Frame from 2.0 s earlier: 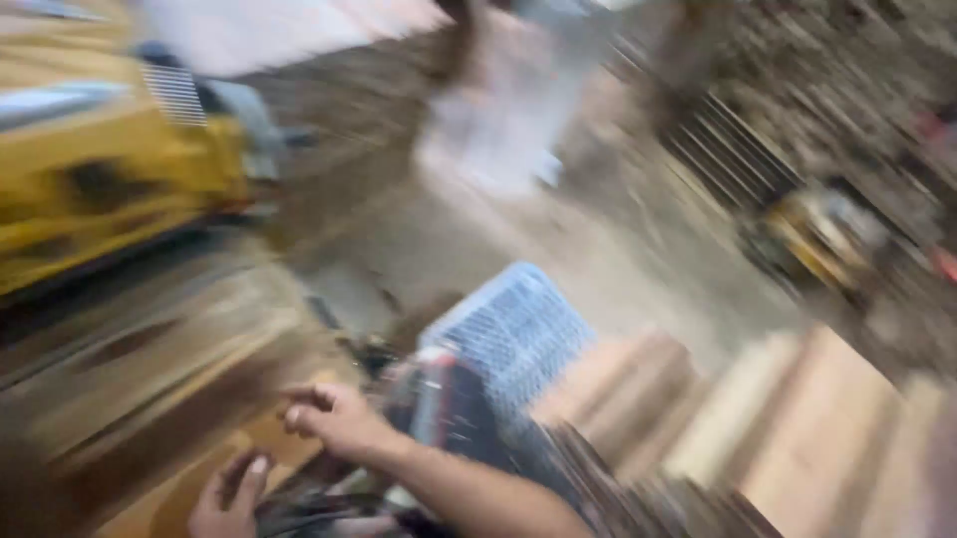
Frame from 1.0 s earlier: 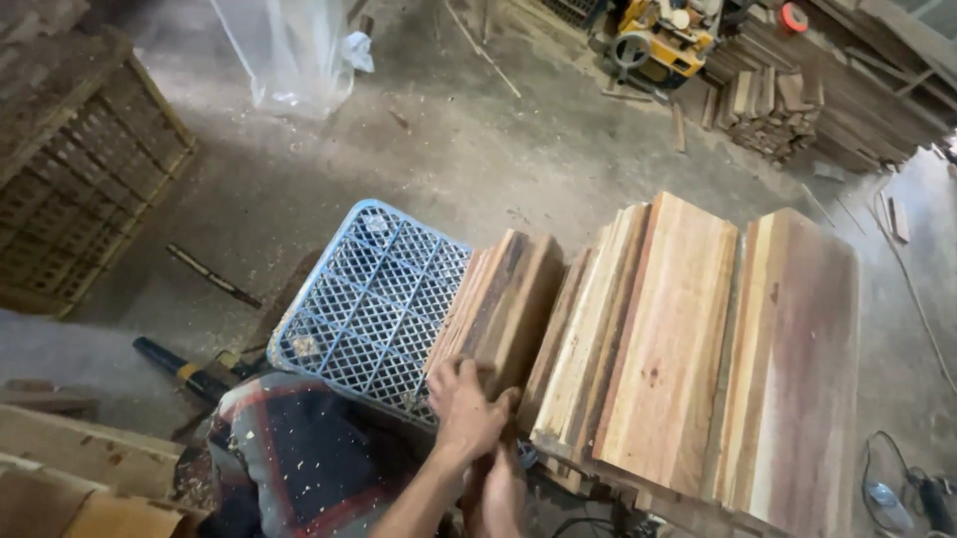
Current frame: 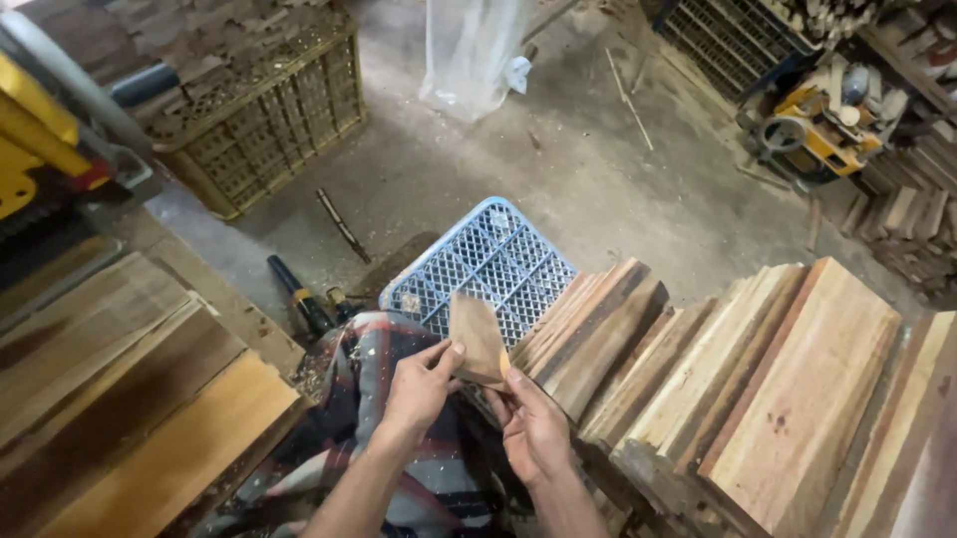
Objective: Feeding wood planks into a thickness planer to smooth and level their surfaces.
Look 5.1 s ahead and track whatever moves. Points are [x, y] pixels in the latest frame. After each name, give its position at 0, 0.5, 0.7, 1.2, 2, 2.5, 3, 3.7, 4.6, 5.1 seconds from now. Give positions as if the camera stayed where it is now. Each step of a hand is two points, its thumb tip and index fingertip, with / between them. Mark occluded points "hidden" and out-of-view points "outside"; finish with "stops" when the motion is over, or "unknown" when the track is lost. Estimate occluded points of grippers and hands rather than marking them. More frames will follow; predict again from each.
narrow two-tone brown plank: [477, 339] [356, 285] [224, 325] [66, 401] [9, 342] outside outside outside outside outside
left hand: [461, 345]/[455, 338] [364, 368]/[327, 333] [273, 380]/[244, 346] [88, 461]/[100, 435] [89, 415]/[17, 401] [12, 344]/outside outside outside [2, 332]/outside [10, 325]/outside
right hand: [510, 373]/[502, 364] [393, 390]/[404, 342] [283, 446]/[288, 395] [157, 494]/[118, 465] [102, 409]/[81, 367] [33, 343]/outside [21, 323]/[33, 276] [18, 298]/[58, 286] [28, 320]/outside [12, 326]/outside

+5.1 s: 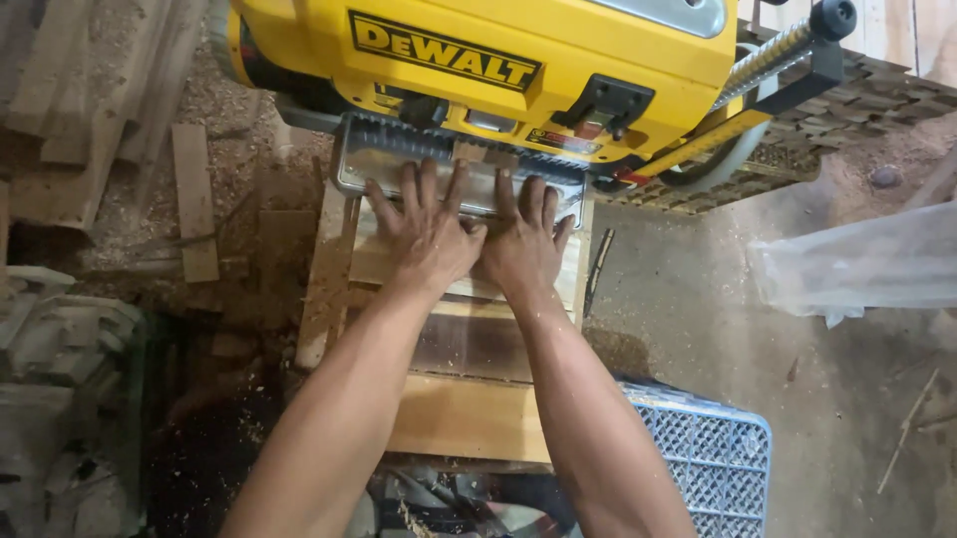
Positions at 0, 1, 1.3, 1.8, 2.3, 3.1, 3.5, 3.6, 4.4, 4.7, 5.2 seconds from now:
left hand: [479, 229]/[460, 169] [475, 273]/[437, 213] [479, 271]/[438, 207] [480, 267]/[440, 207] [479, 265]/[441, 209] [434, 271]/[428, 248] [557, 406]/[562, 393] [620, 444]/[587, 404] outside outside outside
right hand: [478, 230]/[502, 172] [494, 270]/[514, 221] [491, 266]/[515, 219] [493, 264]/[514, 217] [493, 264]/[513, 217] [500, 401]/[519, 365] outside outside outside outside outside

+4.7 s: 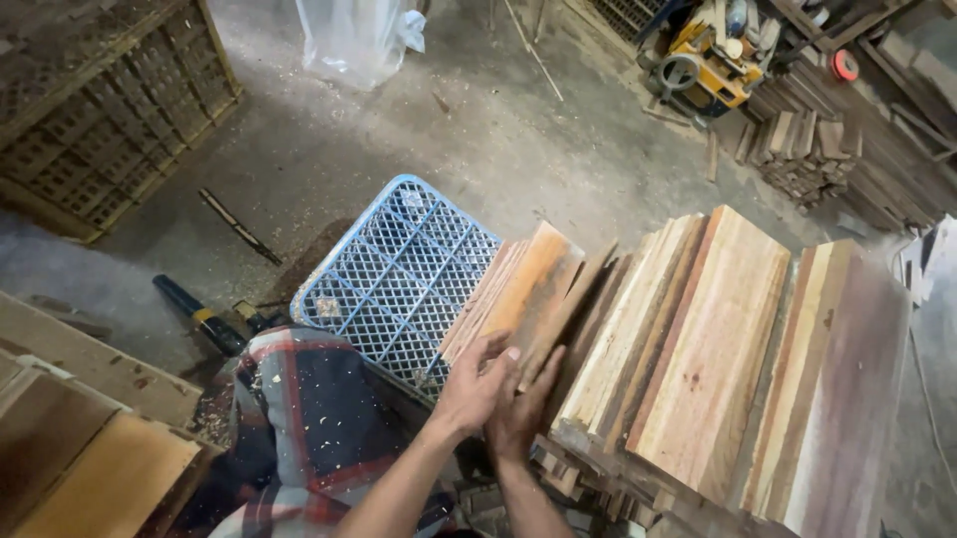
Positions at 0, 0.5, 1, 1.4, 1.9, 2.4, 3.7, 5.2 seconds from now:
wide tan wood plank: [567, 314] [460, 260] [230, 295] outside outside outside outside hidden
left hand: [514, 352]/[507, 333] [439, 337]/[423, 303] [197, 366]/[181, 342] outside outside outside outside outside
right hand: [507, 370]/[560, 351] [497, 337]/[497, 305] [317, 325]/[300, 302] [17, 453]/outside outside outside outside outside

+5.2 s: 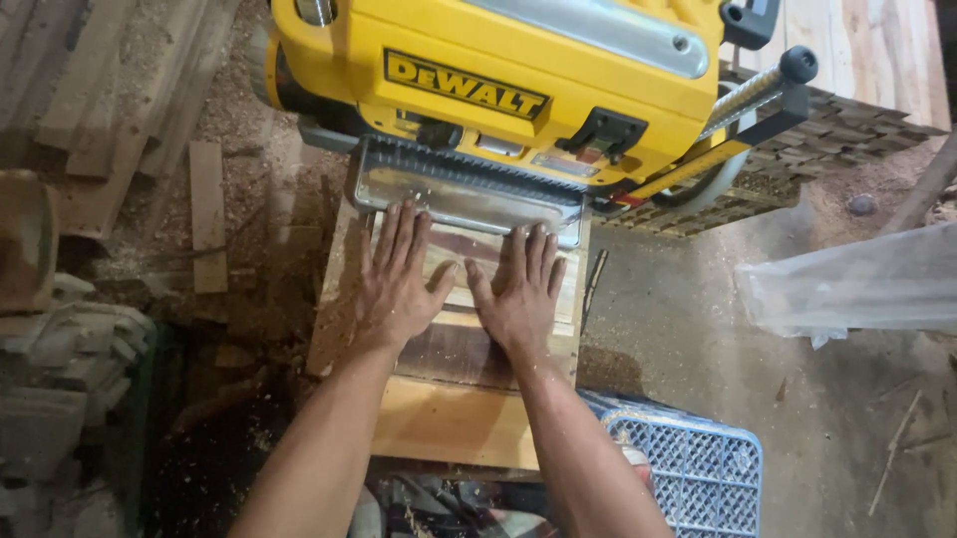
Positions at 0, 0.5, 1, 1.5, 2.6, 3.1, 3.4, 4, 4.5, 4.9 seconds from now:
left hand: [455, 267]/[426, 215] [455, 265]/[424, 211] [455, 267]/[425, 215] [456, 267]/[427, 214] [458, 262]/[427, 212] [432, 261]/[401, 247] [447, 330]/[454, 314] outside outside outside
right hand: [464, 270]/[525, 228] [466, 268]/[524, 229] [467, 267]/[525, 230] [467, 267]/[525, 229] [464, 267]/[525, 226] [520, 365]/[545, 322] outside outside outside outside

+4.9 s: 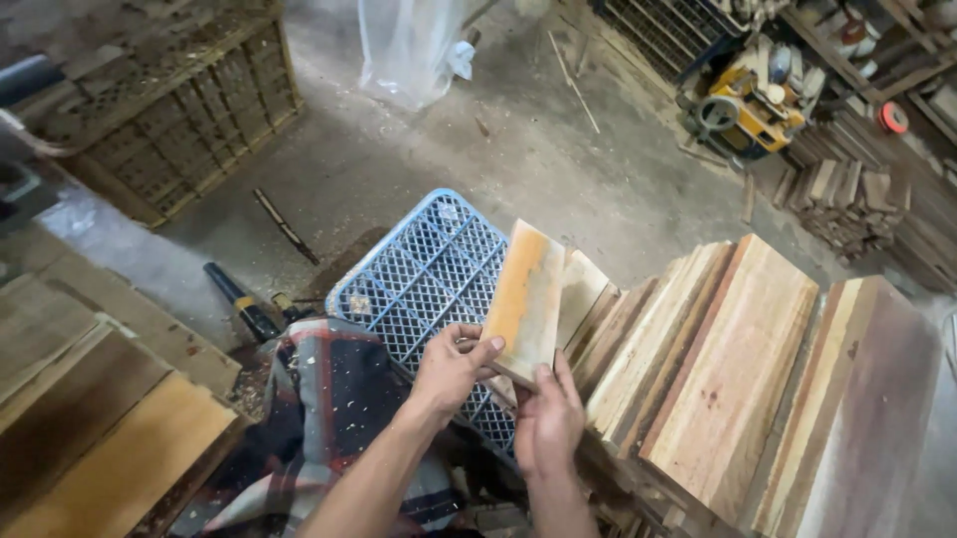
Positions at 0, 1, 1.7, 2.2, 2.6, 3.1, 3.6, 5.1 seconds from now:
orange and grey wood plank: [523, 302] outside outside outside outside outside outside hidden
left hand: [500, 339]/[486, 338] [46, 473]/outside [32, 530]/outside outside outside outside outside outside
right hand: [538, 369]/[556, 349] [122, 415]/[126, 368] [38, 505]/[3, 430] outside outside outside outside outside

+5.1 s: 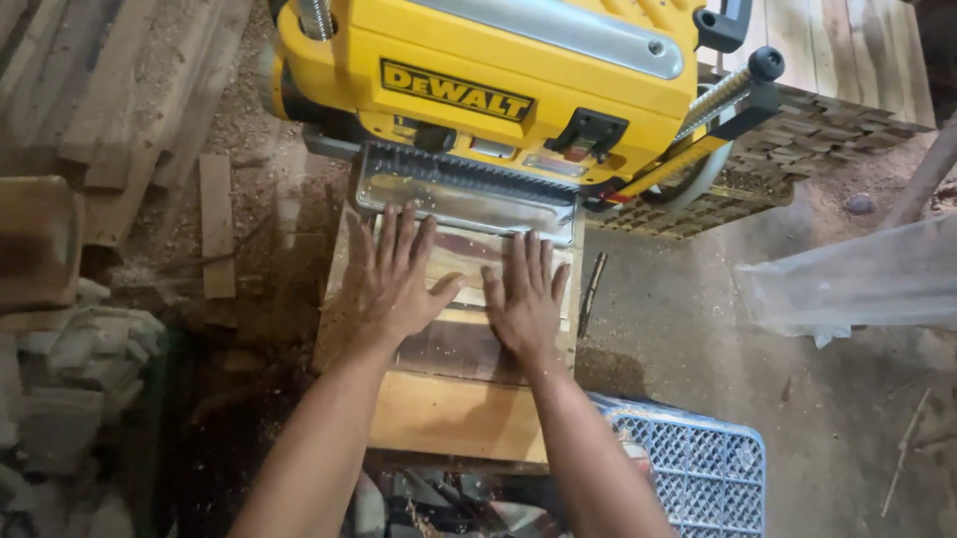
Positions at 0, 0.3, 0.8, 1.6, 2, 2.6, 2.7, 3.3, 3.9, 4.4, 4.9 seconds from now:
left hand: [460, 279]/[430, 218] [463, 271]/[430, 213] [460, 269]/[433, 211] [461, 268]/[434, 214] [460, 267]/[433, 214] [530, 285]/[530, 233] [506, 257]/[501, 208] [480, 288]/[455, 241] [491, 297]/[490, 252] [486, 288]/[488, 250] [533, 351]/[488, 333]
right hand: [486, 274]/[518, 234] [484, 268]/[519, 228] [487, 268]/[522, 230] [485, 268]/[517, 230] [485, 268]/[516, 232] [491, 277]/[523, 232] [487, 274]/[524, 233] [488, 271]/[527, 232] [491, 268]/[528, 232] [502, 300]/[522, 267] outside/[729, 527]

